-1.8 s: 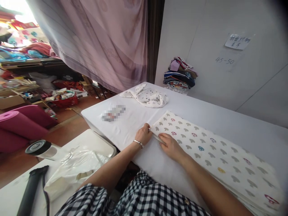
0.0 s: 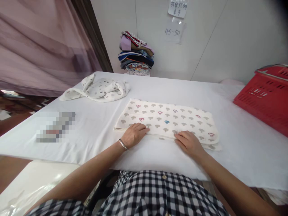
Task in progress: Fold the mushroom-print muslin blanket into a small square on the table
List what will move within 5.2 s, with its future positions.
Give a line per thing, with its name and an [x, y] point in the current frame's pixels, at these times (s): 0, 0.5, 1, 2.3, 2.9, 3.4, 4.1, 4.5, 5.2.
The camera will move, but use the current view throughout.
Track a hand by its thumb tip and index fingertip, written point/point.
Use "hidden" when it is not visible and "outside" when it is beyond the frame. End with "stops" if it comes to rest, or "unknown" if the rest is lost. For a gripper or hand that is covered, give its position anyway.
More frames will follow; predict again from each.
left hand: [146, 133]/[148, 131] [146, 129]/[149, 128] [145, 133]/[148, 133] [147, 133]/[148, 132] [148, 130]/[147, 130] [148, 129]/[149, 128] [144, 131]/[148, 132] [146, 134]/[152, 132] [152, 135]/[153, 132]

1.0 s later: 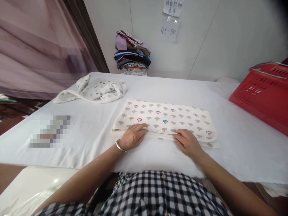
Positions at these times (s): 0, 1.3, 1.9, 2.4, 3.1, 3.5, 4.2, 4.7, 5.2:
left hand: [143, 134]/[146, 133] [146, 133]/[147, 133] [146, 131]/[145, 131] [147, 130]/[147, 128] [142, 132]/[146, 133] [145, 135]/[151, 133] [151, 135]/[152, 133] [154, 131]/[153, 133] [151, 131]/[154, 131]
right hand: [177, 139]/[173, 137] [177, 137]/[175, 137] [175, 141]/[173, 136] [176, 140]/[173, 135] [178, 139]/[173, 138] [179, 137]/[173, 134] [173, 139]/[171, 136] [174, 134]/[170, 134] [173, 137]/[169, 135]

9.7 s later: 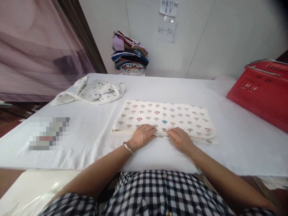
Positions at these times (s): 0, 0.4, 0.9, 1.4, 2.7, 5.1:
mushroom-print muslin blanket: [165, 119] [165, 120] [165, 119] [164, 119] [163, 119] [177, 115]
left hand: [156, 136]/[156, 131] [155, 133]/[157, 130] [153, 135]/[157, 132] [151, 133]/[157, 130] [142, 130]/[156, 127] [132, 131]/[131, 123]
right hand: [170, 135]/[166, 133] [171, 135]/[167, 134] [171, 139]/[167, 138] [173, 137]/[168, 135] [204, 121]/[210, 115] [192, 124]/[190, 119]

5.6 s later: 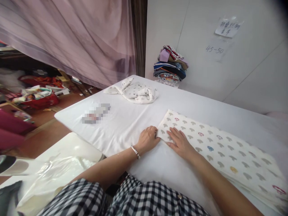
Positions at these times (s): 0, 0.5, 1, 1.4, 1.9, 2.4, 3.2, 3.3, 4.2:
left hand: [156, 137]/[157, 133] [153, 138]/[156, 134] [152, 137]/[154, 135] [153, 137]/[159, 132] [170, 144]/[169, 129] [170, 140]/[169, 128] [182, 125]/[178, 115] stops
right hand: [168, 143]/[166, 132] [165, 145]/[165, 134] [164, 146]/[164, 133] [159, 150]/[158, 134] [191, 156]/[188, 142] [243, 174]/[245, 166] [240, 145]/[245, 141] [243, 145]/[247, 141] [278, 182]/[281, 191]

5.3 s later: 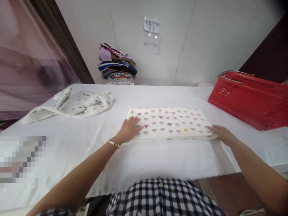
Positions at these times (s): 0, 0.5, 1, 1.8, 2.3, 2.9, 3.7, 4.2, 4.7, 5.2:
left hand: [142, 126]/[140, 119] [143, 138]/[144, 130] [152, 140]/[154, 136] [152, 139]/[153, 139] [146, 133]/[143, 125] [145, 133]/[143, 125] [145, 133]/[142, 124] [145, 132]/[142, 124] [146, 133]/[143, 125] [130, 127]/[124, 122]
right hand: [206, 127]/[208, 127] [203, 129]/[203, 123] [184, 137]/[180, 134] [176, 138]/[172, 136] [164, 132]/[161, 124] [155, 117]/[155, 111] [169, 111]/[171, 106] [182, 112]/[185, 108] [192, 119]/[194, 115] [182, 114]/[183, 110]

